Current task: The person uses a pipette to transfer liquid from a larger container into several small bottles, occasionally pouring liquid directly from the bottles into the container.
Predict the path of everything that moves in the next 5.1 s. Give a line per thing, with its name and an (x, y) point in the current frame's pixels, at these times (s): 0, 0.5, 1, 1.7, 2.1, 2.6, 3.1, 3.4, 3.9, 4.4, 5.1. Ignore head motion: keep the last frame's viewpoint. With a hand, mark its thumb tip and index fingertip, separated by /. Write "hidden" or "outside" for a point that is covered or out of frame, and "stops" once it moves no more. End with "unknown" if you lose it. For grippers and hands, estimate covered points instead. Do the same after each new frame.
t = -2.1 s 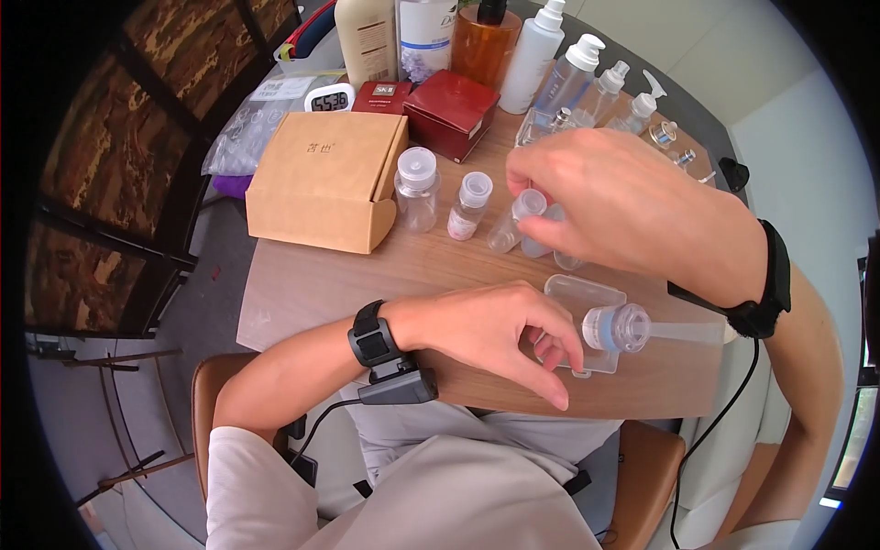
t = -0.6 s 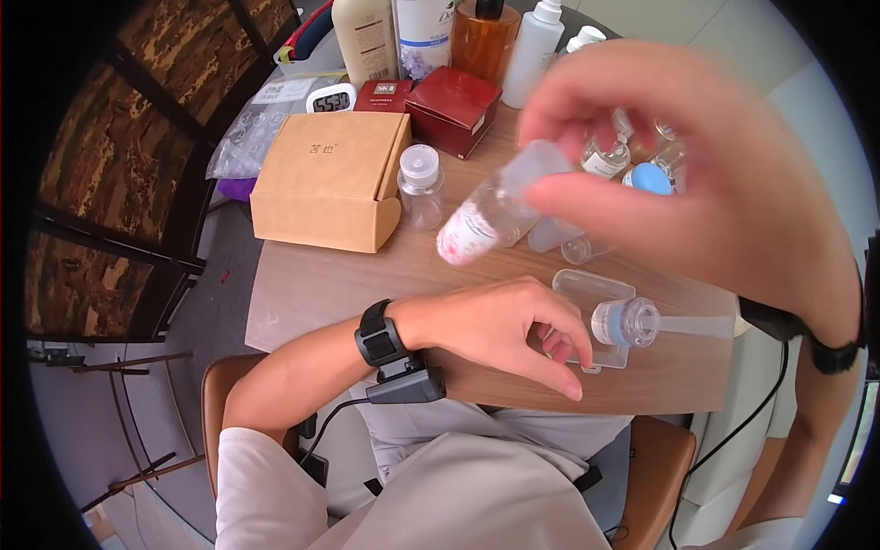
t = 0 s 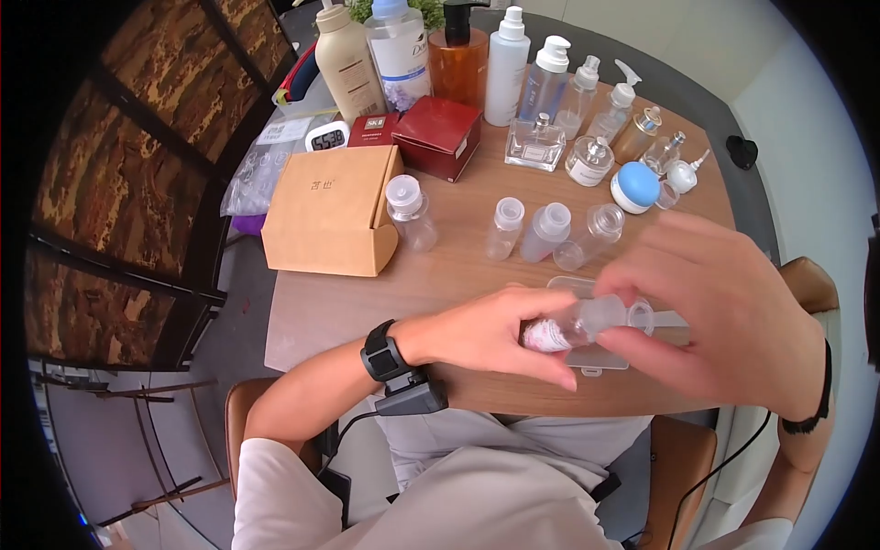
small clear bottle with pink floral label: (561, 330) (558, 322) (561, 323) (560, 315) (550, 313) (548, 310) (541, 306) (539, 306) (544, 311) (548, 314) (555, 311)
small translucent bottle cap: (602, 315) (601, 315) (600, 316) (607, 306) (636, 279) hidden hidden hidden hidden hidden hidden
clear plastic pipette: (668, 319) (668, 319) (668, 319) (668, 319) (668, 319) (668, 319) (668, 319) (668, 319) (679, 300) (686, 306) (691, 307)
left hand: (568, 382)/(578, 339) (569, 366)/(569, 338) (570, 366)/(568, 336) (571, 362)/(568, 334) (568, 364)/(559, 339) (567, 359)/(551, 341) (561, 356)/(548, 339) (559, 354)/(549, 337) (574, 360)/(548, 341) (570, 362)/(550, 340) (568, 361)/(556, 338)
right hand: (629, 331)/(632, 299) (595, 343)/(615, 298) (607, 341)/(596, 295) (627, 320)/(610, 293) (677, 291)/(658, 263) (687, 322)/(691, 302) (670, 320)/(664, 294) (756, 287)/(690, 285) (731, 280)/(694, 324) (737, 278)/(700, 326) (730, 281)/(706, 322)

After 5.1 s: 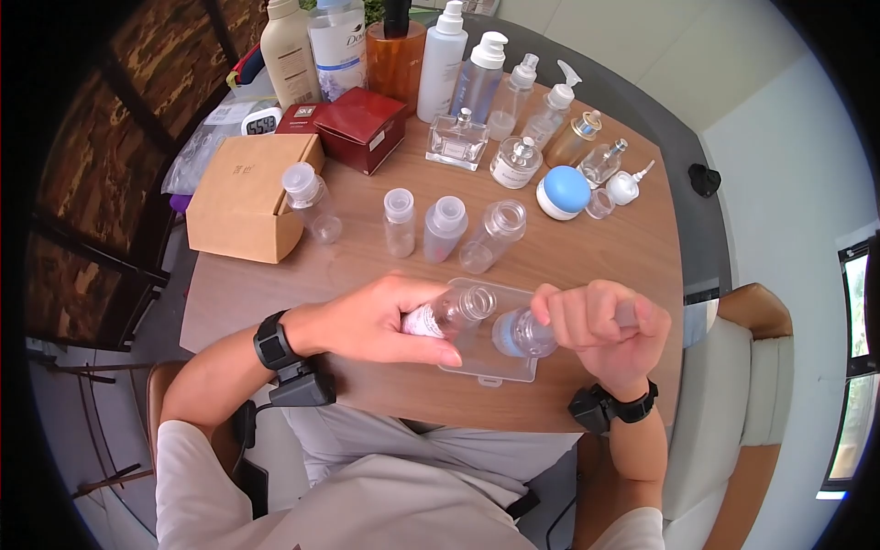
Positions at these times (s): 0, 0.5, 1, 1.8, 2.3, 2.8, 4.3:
clear plastic pipette: (605, 319) (607, 318) (609, 317) (611, 323) (619, 296) (611, 294) (611, 296)
left hand: (453, 366)/(444, 341) (453, 366)/(445, 340) (454, 366)/(450, 341) (451, 369)/(442, 341) (455, 367)/(450, 338) (455, 367)/(442, 347) (463, 348)/(440, 340)
right hand: (648, 291)/(620, 337) (643, 297)/(620, 336) (645, 298)/(619, 338) (690, 297)/(660, 337) (691, 251)/(686, 289) (671, 253)/(669, 284) (667, 255)/(667, 283)

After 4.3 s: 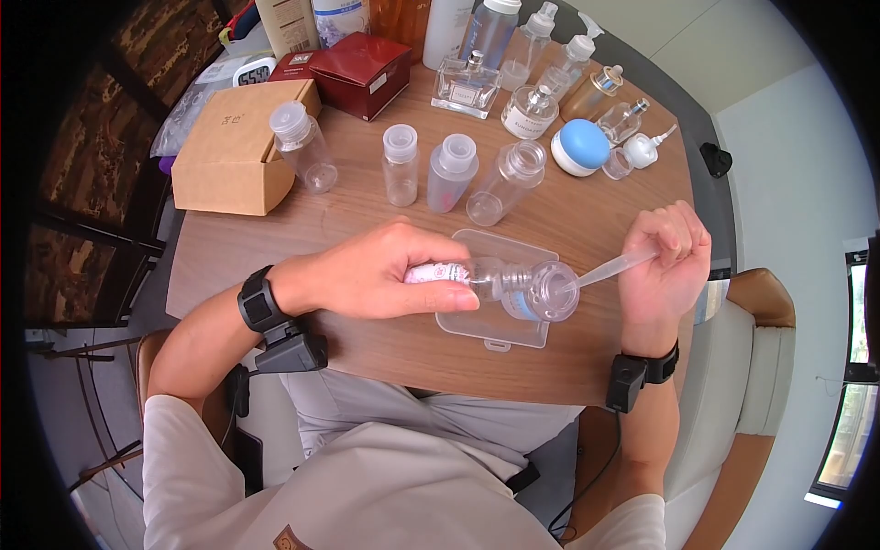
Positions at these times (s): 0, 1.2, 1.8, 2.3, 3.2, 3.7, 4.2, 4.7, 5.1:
small clear bottle with pink floral label: (470, 276) (473, 276) (476, 274) (478, 281) (472, 266) (472, 269) (475, 267) (476, 261) (471, 255)
clear plastic pipette: (628, 261) (633, 265) (640, 255) (616, 243) (608, 267) (599, 274) (599, 275) (666, 257) (634, 288)
left hand: (470, 306)/(443, 298) (470, 306)/(445, 299) (464, 304)/(443, 295) (465, 300)/(446, 295) (475, 278)/(430, 297) (475, 280)/(434, 298) (470, 284)/(431, 296) (468, 277)/(443, 298) (464, 249)/(448, 296)
right hand: (693, 221)/(692, 251) (708, 224)/(700, 259) (719, 217)/(710, 249) (708, 192)/(700, 235) (754, 260)/(694, 296) (758, 285)/(686, 318) (758, 278)/(689, 314) (777, 234)/(749, 276) (775, 254)/(722, 308)

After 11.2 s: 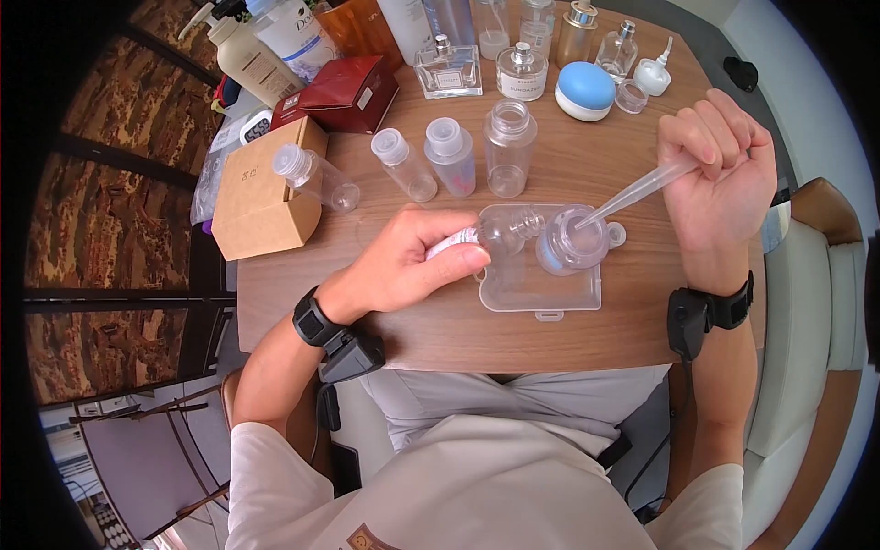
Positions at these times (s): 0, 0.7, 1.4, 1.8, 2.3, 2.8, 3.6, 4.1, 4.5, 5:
small clear bottle with pink floral label: (491, 234) (494, 233) (480, 247) (476, 247) (473, 253) (480, 250) (476, 245) (480, 242) stops
clear plastic pipette: (649, 184) (652, 179) (622, 187) (633, 190) (628, 202) (628, 201) (620, 187) (695, 161) (650, 199) (631, 205)
left hand: (488, 256)/(469, 269) (489, 258)/(466, 270) (467, 230)/(455, 288) (465, 225)/(459, 289) (463, 226)/(453, 292) (470, 229)/(458, 291) (468, 227)/(456, 289) (469, 232)/(461, 289) (468, 223)/(461, 285) (475, 230)/(468, 286)
right hand: (740, 118)/(747, 151) (751, 107)/(755, 144) (745, 87)/(738, 146) (776, 129)/(746, 185) (779, 155)/(736, 208) (785, 159)/(735, 211) (757, 120)/(726, 175) (785, 106)/(784, 151) (765, 116)/(746, 180) (740, 77)/(676, 103)

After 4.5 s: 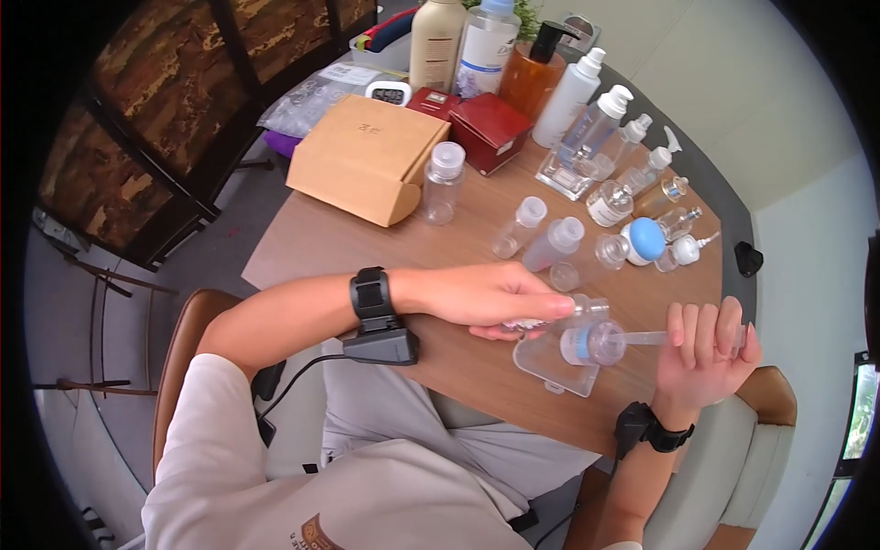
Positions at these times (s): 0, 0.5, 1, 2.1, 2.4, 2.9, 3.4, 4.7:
small clear bottle with pink floral label: (562, 315) (563, 315) (560, 307) (553, 322) (549, 325) (550, 335) (547, 344) (549, 350)
small translucent bottle cap: hidden hidden hidden (670, 299) (675, 297) (671, 296) (676, 296) (593, 338)
left hand: (566, 301)/(526, 338) (565, 308)/(527, 341) (561, 296)/(530, 334) (529, 358)/(566, 324) (532, 355)/(569, 330) (536, 364)/(569, 342) (533, 375)/(558, 348) (533, 372)/(561, 355)
right hand: (754, 323)/(727, 350) (752, 297)/(714, 297) (628, 365)/(632, 337) (680, 289)/(664, 303) (687, 289)/(671, 303) (684, 291)/(664, 290) (689, 289)/(666, 284) (612, 357)/(607, 322)

